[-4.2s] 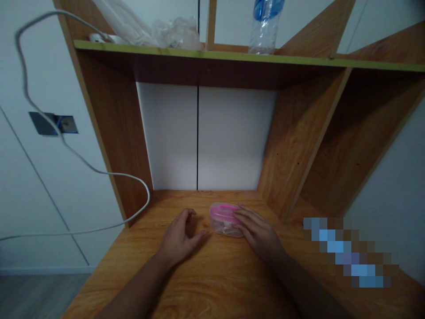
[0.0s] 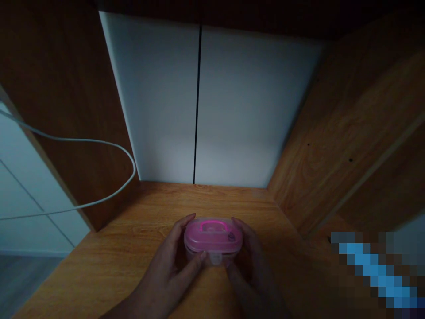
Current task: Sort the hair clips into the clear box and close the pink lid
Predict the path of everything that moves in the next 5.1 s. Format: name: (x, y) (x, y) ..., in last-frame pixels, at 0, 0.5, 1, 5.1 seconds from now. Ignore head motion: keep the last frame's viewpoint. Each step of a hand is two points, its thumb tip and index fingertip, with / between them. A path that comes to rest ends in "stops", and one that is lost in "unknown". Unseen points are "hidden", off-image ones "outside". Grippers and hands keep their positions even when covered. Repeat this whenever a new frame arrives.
pink oval lid: (213, 237) (213, 237) (212, 238) (210, 245)
left hand: (202, 250)/(194, 219) (197, 246)/(194, 222) (199, 248)/(194, 219) (202, 263)/(195, 218)
right hand: (229, 257)/(236, 225) (229, 249)/(235, 224) (231, 244)/(233, 226) (232, 312)/(234, 265)

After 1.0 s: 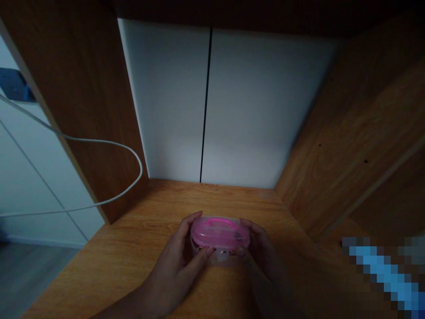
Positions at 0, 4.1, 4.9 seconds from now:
left hand: (208, 244)/(202, 217) (211, 259)/(203, 216) (214, 258)/(207, 218)
right hand: (239, 242)/(240, 224) (240, 306)/(243, 262) (235, 250)/(239, 226)

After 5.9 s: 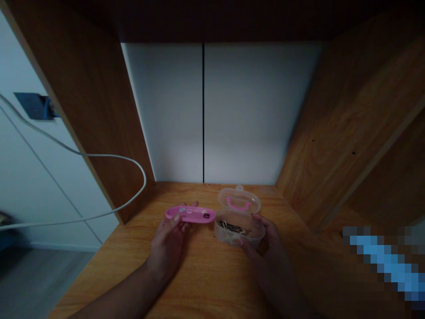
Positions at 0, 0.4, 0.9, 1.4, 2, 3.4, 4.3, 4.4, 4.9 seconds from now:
clear plastic box with pink handle: (239, 222) (238, 222) (238, 222) (238, 222) (238, 222) (223, 233) (224, 238) stops
pink oval lid: (191, 214) (175, 216) (161, 214) (160, 204) (169, 204) (160, 220) stops
bunch of silver hair clips: (236, 229) (235, 229) (234, 229) (235, 229) (235, 230) (222, 246) (223, 252) (223, 252) (224, 256)
left hand: (179, 212)/(185, 209) (166, 206)/(175, 203) (158, 207)/(162, 201) (164, 204)/(162, 198) (174, 205)/(160, 194) (205, 243)/(210, 225) (218, 264)/(213, 219) (216, 262)/(213, 219) (210, 254)/(212, 222)
right hand: (244, 236)/(254, 218) (244, 236)/(253, 218) (243, 236)/(253, 218) (244, 236)/(252, 218) (245, 237)/(253, 218) (235, 257)/(229, 236) (246, 252)/(241, 234) (247, 251)/(242, 239) (251, 253)/(243, 255)

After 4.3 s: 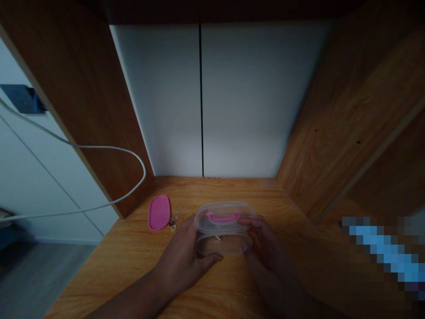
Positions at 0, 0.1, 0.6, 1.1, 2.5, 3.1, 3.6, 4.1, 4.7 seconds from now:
clear plastic box with pink handle: (224, 229) (224, 229) (224, 230) (227, 229) (218, 213) (218, 214) (218, 212) (218, 206) (218, 206)
black snap hair clip: hidden hidden hidden hidden (228, 256) (228, 256) (228, 256) (228, 256) (233, 263)
bunch of silver hair clips: (223, 243) (223, 243) (224, 247) (238, 275) stops
left hand: (218, 255)/(213, 211) (216, 252)/(213, 211) (211, 245)/(212, 214) (205, 241)/(210, 209) (208, 229)/(204, 215) (192, 217)/(186, 203) (194, 225)/(193, 207) (217, 266)/(235, 260) (219, 262)/(232, 256)
right hand: (246, 242)/(241, 225) (247, 241)/(242, 230) (251, 243)/(243, 246) (253, 244)/(244, 241) (243, 243)/(234, 216) (242, 244)/(231, 219) (245, 238)/(237, 215) (244, 246)/(234, 235) (232, 264)/(225, 257)

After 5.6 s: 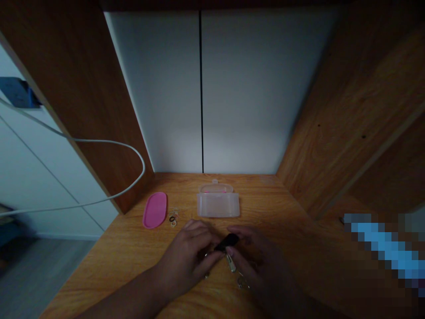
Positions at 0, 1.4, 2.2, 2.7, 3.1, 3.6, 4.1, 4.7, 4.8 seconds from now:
black snap hair clip: (224, 244) (210, 224) (217, 224) (215, 228) (217, 224) (220, 230) (215, 223) (211, 226) (211, 227)
black snap hair clip: (231, 239) (234, 231) (238, 223) (231, 233) (228, 233) (236, 231) (242, 232) (240, 222) (239, 224)
left hand: (222, 253)/(222, 252) (213, 238)/(213, 255) (207, 231)/(219, 212) (203, 229)/(216, 220) (202, 225)/(209, 223) (214, 235)/(222, 232) (210, 232)/(206, 208) (213, 244)/(225, 241) (214, 246)/(225, 239)
right hand: (232, 248)/(230, 233) (235, 237)/(230, 236) (244, 230)/(233, 216) (237, 236)/(229, 223) (231, 236)/(226, 231) (237, 234)/(233, 232) (234, 234)/(236, 238) (234, 240)/(233, 227) (232, 240)/(233, 220)

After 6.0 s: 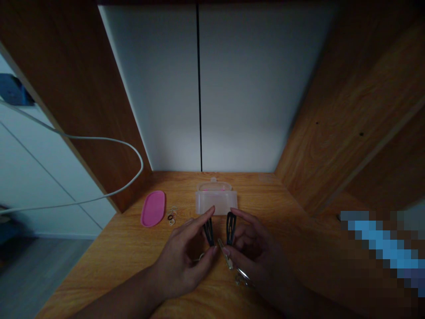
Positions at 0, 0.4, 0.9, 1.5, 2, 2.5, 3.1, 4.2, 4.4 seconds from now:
black snap hair clip: (209, 231) (208, 229) (208, 228) (208, 228) (225, 221) (231, 213) (222, 225) (224, 239) (224, 239)
black snap hair clip: (231, 228) (224, 238) (225, 229) (218, 237) (212, 229) (216, 236) (218, 233) (218, 243) (218, 243)
left hand: (213, 248)/(214, 208) (214, 243)/(212, 214) (212, 241)/(210, 215) (215, 243)/(209, 211) (205, 230)/(206, 235) (208, 230)/(210, 241) (207, 229)/(219, 230) (214, 245)/(219, 256) (212, 242)/(218, 257)
right hand: (225, 249)/(231, 213) (225, 246)/(223, 222) (230, 236)/(231, 243) (227, 246)/(225, 243) (229, 235)/(230, 222) (240, 222)/(237, 219) (235, 234)/(235, 239) (233, 236)/(235, 239) (233, 237)/(231, 234)

